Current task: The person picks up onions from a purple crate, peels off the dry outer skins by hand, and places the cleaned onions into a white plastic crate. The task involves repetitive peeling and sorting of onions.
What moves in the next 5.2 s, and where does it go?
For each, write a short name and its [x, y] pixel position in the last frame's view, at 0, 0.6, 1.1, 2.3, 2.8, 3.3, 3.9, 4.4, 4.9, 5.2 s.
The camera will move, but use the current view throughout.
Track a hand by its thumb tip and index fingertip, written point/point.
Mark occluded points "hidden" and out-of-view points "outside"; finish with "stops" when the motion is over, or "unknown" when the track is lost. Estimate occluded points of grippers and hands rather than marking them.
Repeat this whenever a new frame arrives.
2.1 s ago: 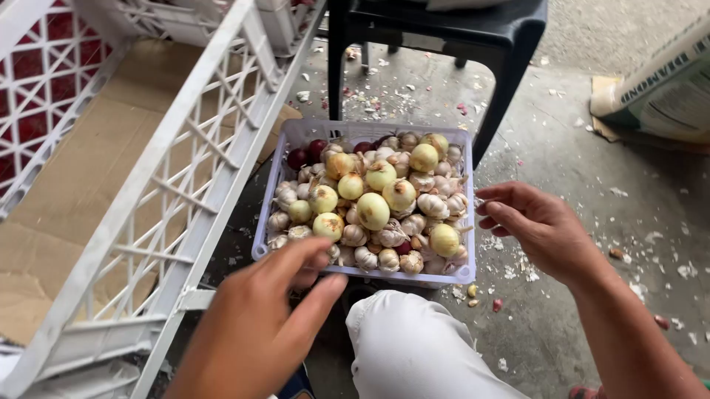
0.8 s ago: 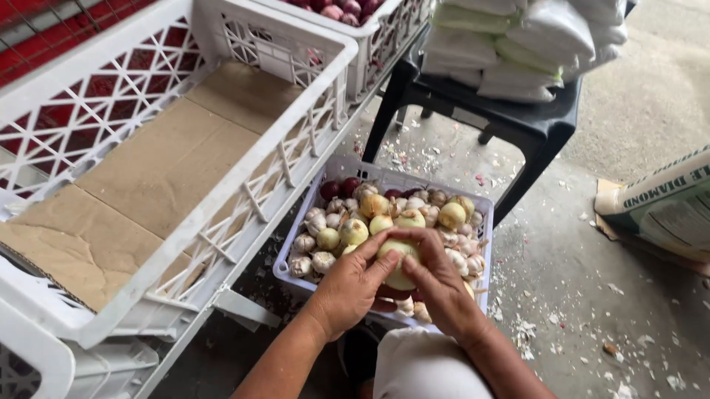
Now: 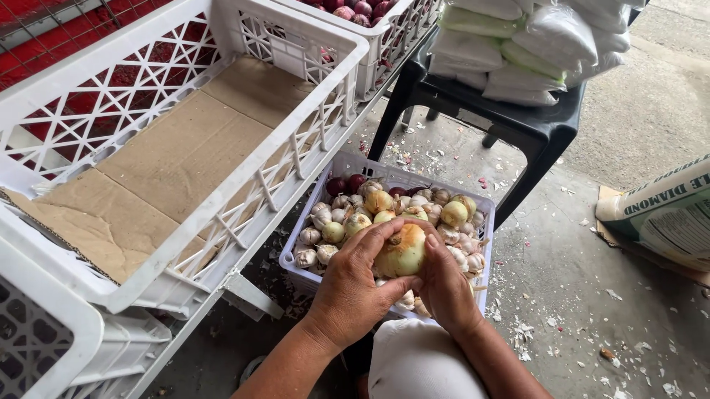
pale yellow onion: [402, 249] [387, 260] [353, 254] [398, 274] [383, 298] [359, 327] outside outside outside hidden
pale yellow onion: [467, 282] [467, 282] [467, 282] [435, 273] [417, 290] [403, 290] [306, 314] outside outside outside
left hand: [417, 287]/[401, 220] [398, 290]/[382, 224] [373, 279]/[349, 218] [425, 267]/[422, 276] [413, 290]/[408, 269] [381, 279]/[399, 295] outside outside outside outside
right hand: [432, 236]/[399, 222] [413, 245]/[406, 238] [395, 316]/[383, 317] [426, 289]/[432, 243] [419, 308]/[416, 260] [385, 339]/[401, 267] [291, 354]/[296, 281] outside outside outside

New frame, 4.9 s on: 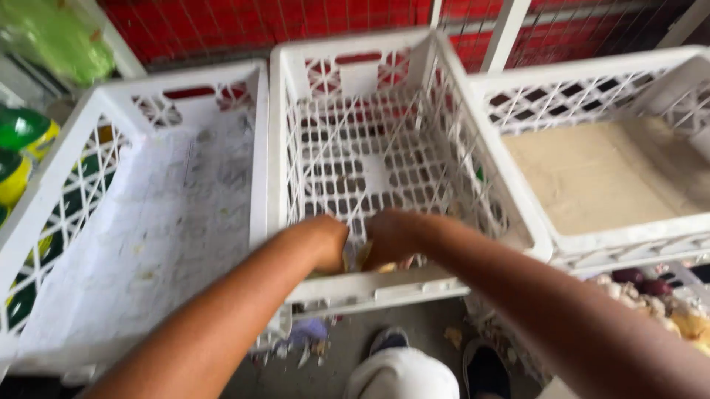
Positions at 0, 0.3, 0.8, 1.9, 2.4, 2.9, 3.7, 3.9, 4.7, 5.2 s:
pale yellow onion: [375, 258] [359, 253] [359, 256] [374, 260] stops
yellow onion with brown patches: [656, 349] [656, 349] [656, 349] [656, 349] [656, 349] [656, 349] [656, 349] [656, 349] [671, 353] outside
left hand: [338, 272]/[331, 254] [344, 270]/[340, 256] [338, 271]/[336, 260] [341, 263]/[336, 223] outside/[654, 370] outside outside outside [702, 385]/outside outside
right hand: [361, 272]/[382, 254] [366, 276]/[381, 263] [360, 273]/[366, 247] [362, 254]/[367, 226] outside/[640, 277] outside outside outside outside outside

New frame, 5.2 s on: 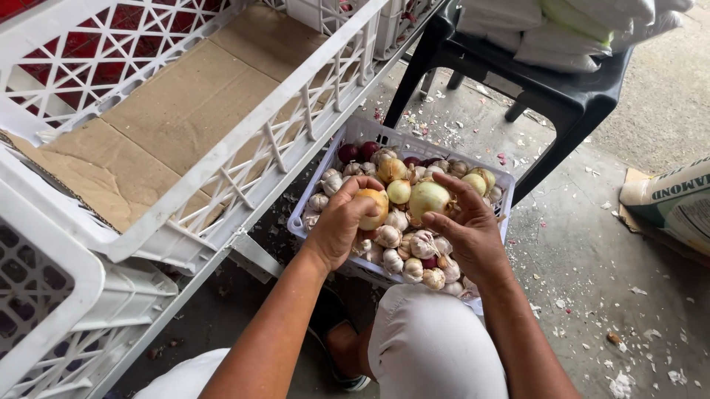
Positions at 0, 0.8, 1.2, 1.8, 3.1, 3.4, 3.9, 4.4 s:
yellow onion with brown patches: [371, 208] [387, 231] [375, 246] [305, 272] outside outside hidden outside
pale yellow onion: [429, 201] [435, 211] [421, 239] [398, 249] [294, 329] [170, 358] outside outside
piece of brown onion skin: hidden hidden hidden [348, 232] [253, 390] stops
left hand: [375, 205]/[379, 186] [378, 210]/[407, 208] [356, 193]/[395, 218] [299, 233]/[327, 234] outside/[138, 361] outside unknown
right hand: [428, 218]/[436, 176] [453, 187]/[434, 187] [386, 262]/[390, 225] [389, 236]/[382, 237] [281, 310]/[268, 294] outside/[157, 322] outside outside

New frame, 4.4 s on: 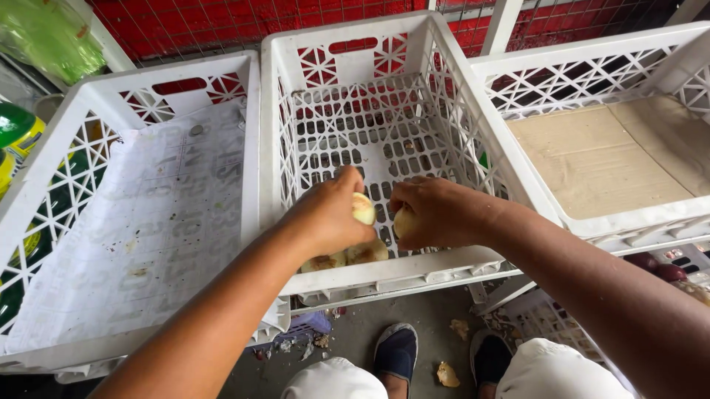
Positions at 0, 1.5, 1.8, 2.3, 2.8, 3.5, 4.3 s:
yellow onion with brown patches: [361, 209] [405, 235] [403, 238] [399, 244] stops
pale yellow onion: [404, 224] [424, 235] [430, 236] [440, 238] stops
left hand: [371, 239]/[355, 194] [415, 261]/[414, 233] [421, 256]/[416, 241] [415, 237]/[408, 221] [496, 207]/[482, 186] outside outside
right hand: [404, 248]/[397, 212] [424, 256]/[418, 241] [426, 257]/[419, 231] [427, 246]/[427, 227] [486, 220]/[472, 189] outside outside

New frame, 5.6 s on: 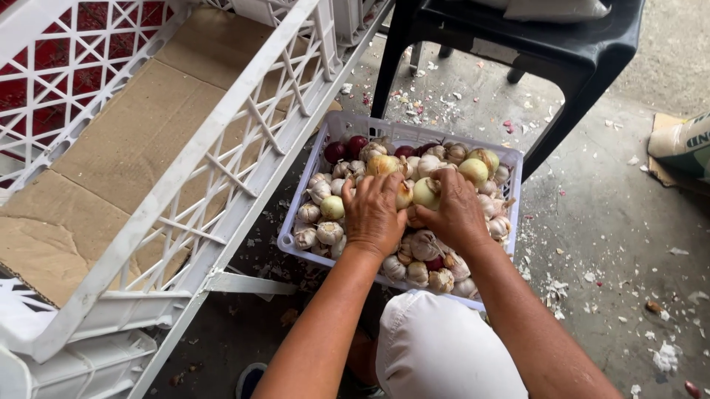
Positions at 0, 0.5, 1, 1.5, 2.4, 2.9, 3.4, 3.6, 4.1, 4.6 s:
small yellow onion: [402, 194] [399, 206] [329, 314] outside outside outside hidden hidden outside hidden
pale green-yellow onion: [427, 193] [436, 209] [374, 277] [296, 384] outside outside hidden hidden outside outside
left hand: [404, 214]/[401, 179] [413, 218]/[397, 182] [336, 302]/[347, 281] outside/[262, 392] outside outside unknown
right hand: [419, 213]/[436, 179] [418, 222]/[430, 191] [383, 293]/[359, 245] outside/[269, 349] outside outside unknown

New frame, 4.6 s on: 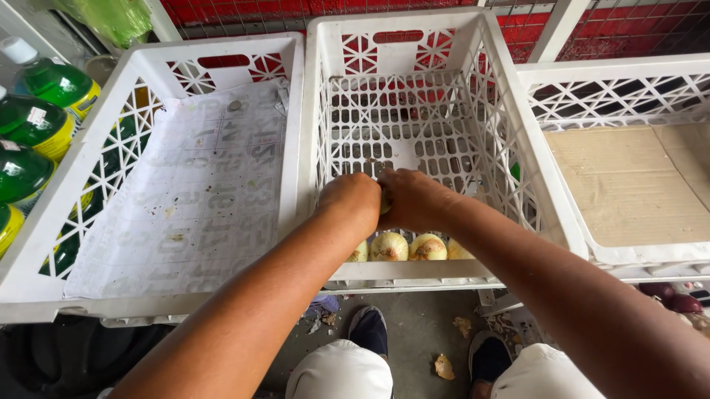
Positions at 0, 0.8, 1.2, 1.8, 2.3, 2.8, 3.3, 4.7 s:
pale green-yellow onion: [384, 199] [370, 211] [370, 210] [371, 210] [371, 211] [375, 208] [382, 228] [384, 261]
left hand: [361, 213]/[363, 207] [347, 206]/[351, 202] [348, 217]/[353, 209] [350, 220]/[354, 208] [350, 215]/[357, 198] [359, 224]/[352, 211] [365, 223]/[357, 203] [526, 333]/[527, 303]
right hand: [370, 229]/[382, 189] [368, 236]/[367, 198] [367, 237]/[368, 197] [362, 239]/[368, 189] [372, 234]/[368, 195] [373, 235]/[374, 192] [374, 231]/[372, 185] [550, 356]/[520, 299]

